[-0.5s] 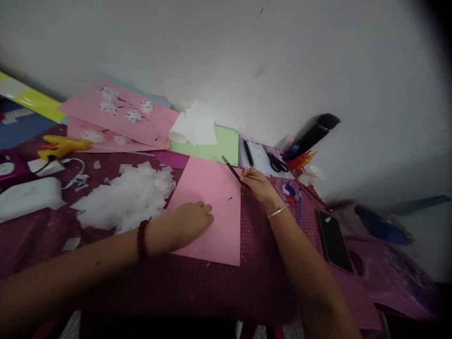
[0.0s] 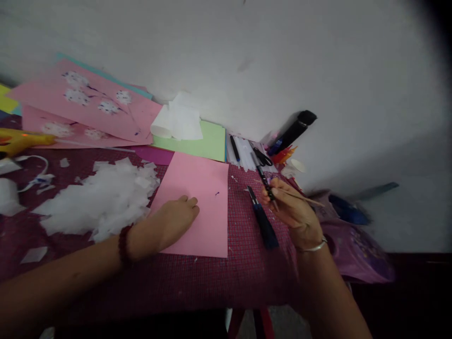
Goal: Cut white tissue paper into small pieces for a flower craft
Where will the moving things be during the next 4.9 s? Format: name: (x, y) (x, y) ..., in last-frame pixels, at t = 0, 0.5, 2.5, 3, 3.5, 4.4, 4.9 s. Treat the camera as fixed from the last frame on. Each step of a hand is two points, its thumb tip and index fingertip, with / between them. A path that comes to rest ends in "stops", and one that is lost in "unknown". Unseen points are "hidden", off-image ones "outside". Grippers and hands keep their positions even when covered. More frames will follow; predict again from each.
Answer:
black marker pen: (264, 181) (305, 190) hidden hidden (244, 181) (237, 185) (237, 185)
thin wooden stick: (300, 197) (341, 219) hidden hidden (272, 209) (263, 204) (262, 205)
small white tissue paper piece: (44, 180) (44, 180) (44, 180) hidden hidden (243, 189) (239, 193)
left hand: (188, 214)/(190, 219) (180, 214)/(190, 215) (131, 106)/(132, 110) (53, 179)/(64, 181) unknown
right hand: (273, 192)/(275, 189) (308, 200)/(317, 203) unknown

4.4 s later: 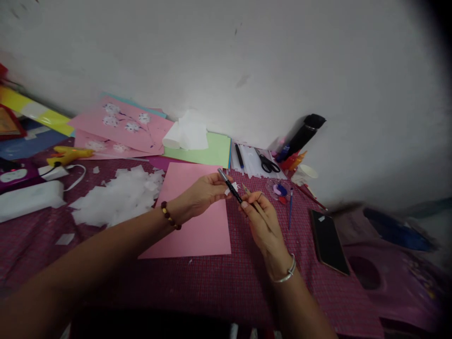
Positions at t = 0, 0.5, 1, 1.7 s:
black marker pen: (231, 187) (230, 187) (235, 186) (238, 193)
small white tissue paper piece: (232, 189) (230, 193) (222, 181) (232, 181)
left hand: (235, 189)/(232, 183) (231, 195)/(227, 190) (222, 183)/(217, 181) (229, 183)/(236, 182)

